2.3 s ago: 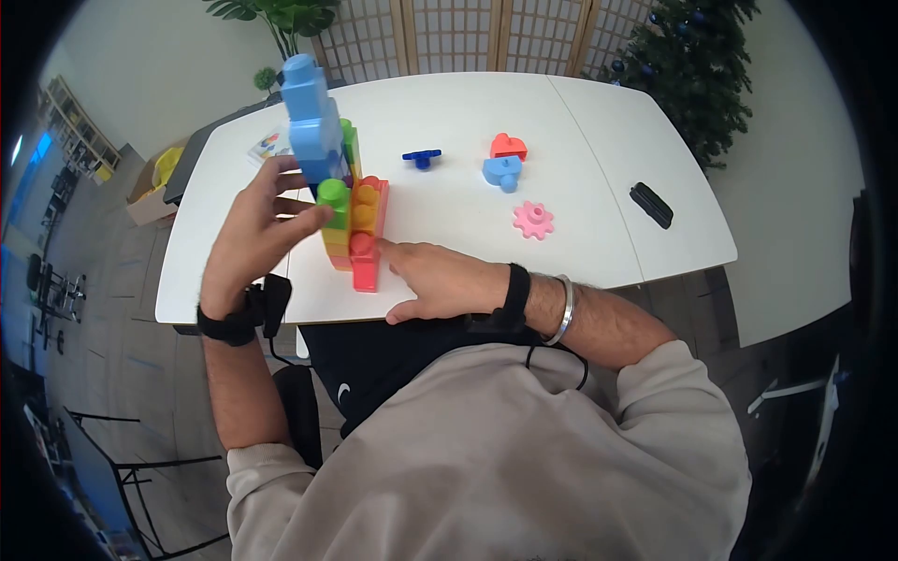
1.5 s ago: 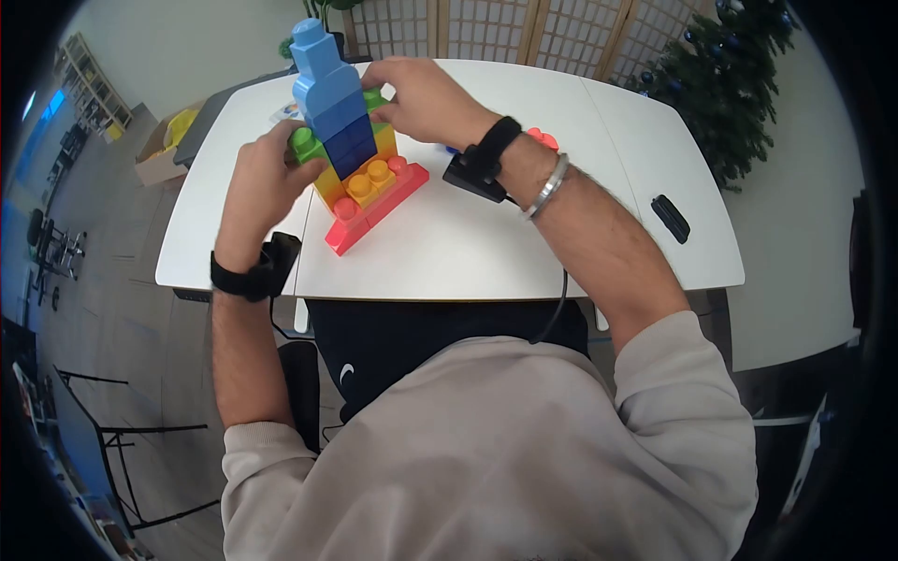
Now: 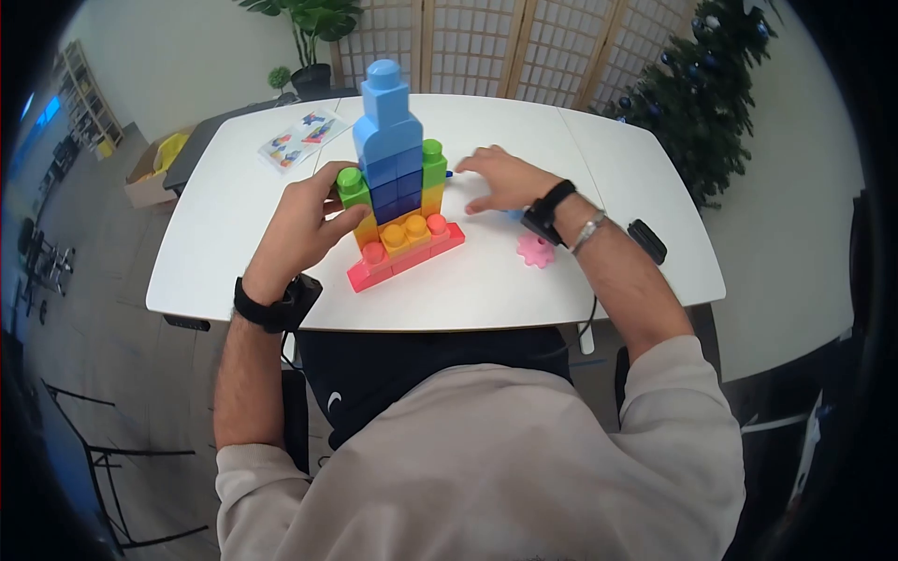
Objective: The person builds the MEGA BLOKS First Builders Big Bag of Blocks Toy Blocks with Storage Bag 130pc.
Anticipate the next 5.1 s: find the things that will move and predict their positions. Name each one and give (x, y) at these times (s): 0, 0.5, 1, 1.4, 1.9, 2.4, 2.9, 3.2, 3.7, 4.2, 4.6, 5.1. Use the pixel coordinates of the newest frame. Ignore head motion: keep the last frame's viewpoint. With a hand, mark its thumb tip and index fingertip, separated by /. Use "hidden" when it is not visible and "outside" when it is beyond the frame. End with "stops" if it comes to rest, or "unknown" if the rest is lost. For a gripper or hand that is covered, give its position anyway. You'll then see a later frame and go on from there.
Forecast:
dark blue gear: (450, 174) (480, 166) (513, 186) (509, 187) (511, 187) (507, 193) (512, 192) (487, 186) (448, 227) (406, 258) (408, 248) (408, 246)
light blue block with axle peg: (514, 213) (514, 213) (514, 213) (514, 213) (514, 213) (514, 213) (497, 195) (460, 184) (439, 200) (405, 234) (403, 226) (402, 224)
left hand: (363, 208)/(357, 170) (358, 207)/(353, 171) (364, 206)/(356, 175) (362, 206)/(354, 176) (363, 206)/(352, 176) (362, 207)/(353, 179) (360, 233)/(331, 182) (443, 263)/(412, 214) (397, 234)/(416, 194) (377, 240)/(399, 221) (375, 235)/(387, 219) (373, 231)/(395, 214)
right hand: (475, 209)/(462, 172) (492, 152)/(483, 147) (524, 182)/(510, 175) (514, 188)/(514, 176) (524, 193)/(524, 174) (513, 188)/(503, 178) (520, 192)/(516, 177) (489, 193)/(494, 178) (450, 238)/(473, 242) (461, 254)/(471, 240) (478, 233)/(490, 223) (534, 188)/(542, 182)

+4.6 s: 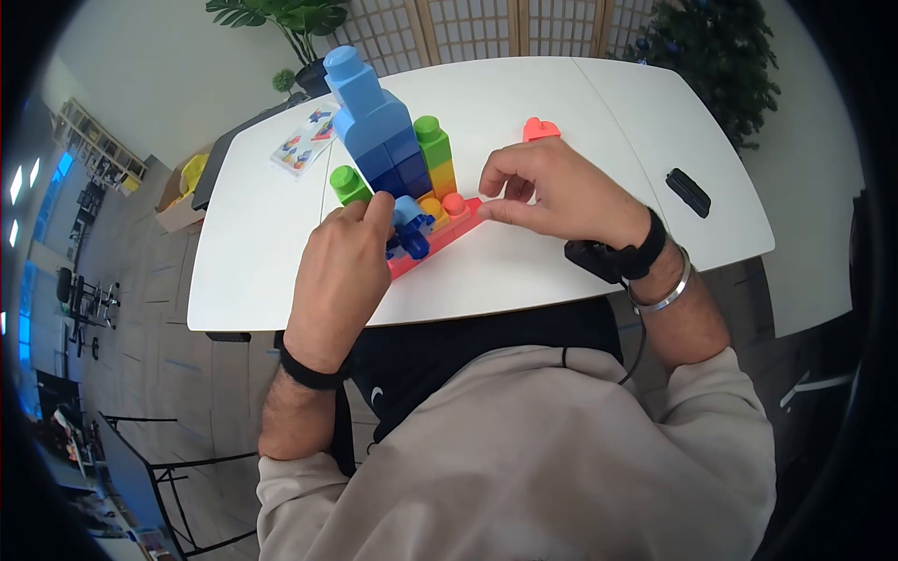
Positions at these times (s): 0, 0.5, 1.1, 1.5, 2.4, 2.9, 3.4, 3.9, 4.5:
dark blue gear: (411, 237) (411, 235) (419, 219) (416, 219) (402, 231) stops
light blue block with axle peg: (406, 213) (404, 211) (411, 196) (402, 198) hidden hidden hidden hidden hidden
coral red block with axle peg: (540, 130) (536, 135) (538, 139) (543, 161) (436, 213) (442, 218) (439, 223) (419, 238) (421, 247)
pink gear: (565, 214) (565, 214) (565, 214) (565, 214) (556, 211) (486, 202) (484, 205) (467, 234) (463, 246)
left hand: (373, 228)/(380, 211) (370, 225)/(391, 203) (385, 208)/(399, 188) (385, 209)/(396, 177) (435, 241)/(437, 180) (443, 252)/(448, 179) (438, 255)/(448, 184) (416, 231)/(409, 156) (416, 234)/(397, 154)
right hand: (482, 211)/(496, 196) (547, 147)/(555, 139) (552, 157)/(539, 131) (556, 157)/(553, 146) (564, 211)/(559, 196) (507, 220)/(496, 192) (504, 223)/(497, 205) (483, 247)/(475, 236) (476, 257)/(473, 250)

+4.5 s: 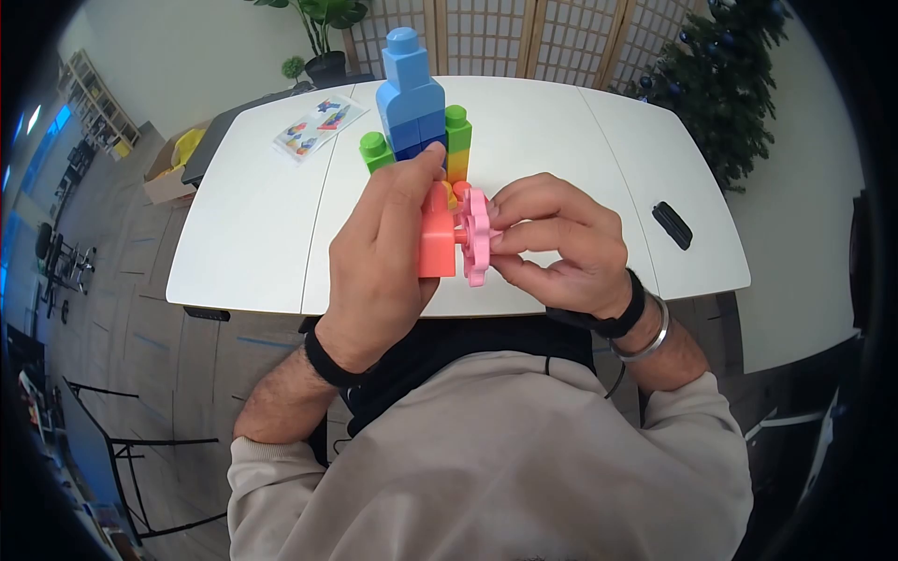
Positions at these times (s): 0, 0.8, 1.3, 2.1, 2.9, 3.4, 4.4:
coral red block with axle peg: (436, 234) (476, 259) (452, 169) (449, 187) (492, 166) (497, 160) (497, 160)
pink gear: (477, 237) (485, 292) (462, 192) (459, 209) (501, 184) stops
left hand: (435, 220)/(441, 139) (469, 247)/(491, 196) (384, 209)/(394, 192) (386, 203)/(401, 190) (413, 231)/(423, 179) (383, 243)/(378, 215) (386, 241)/(376, 221)
right hand: (489, 248)/(493, 238) (494, 249)/(477, 219) (462, 159)/(472, 146) (459, 186)/(459, 170) (504, 177)/(505, 148) (526, 176)/(525, 150) (650, 231)/(655, 188)

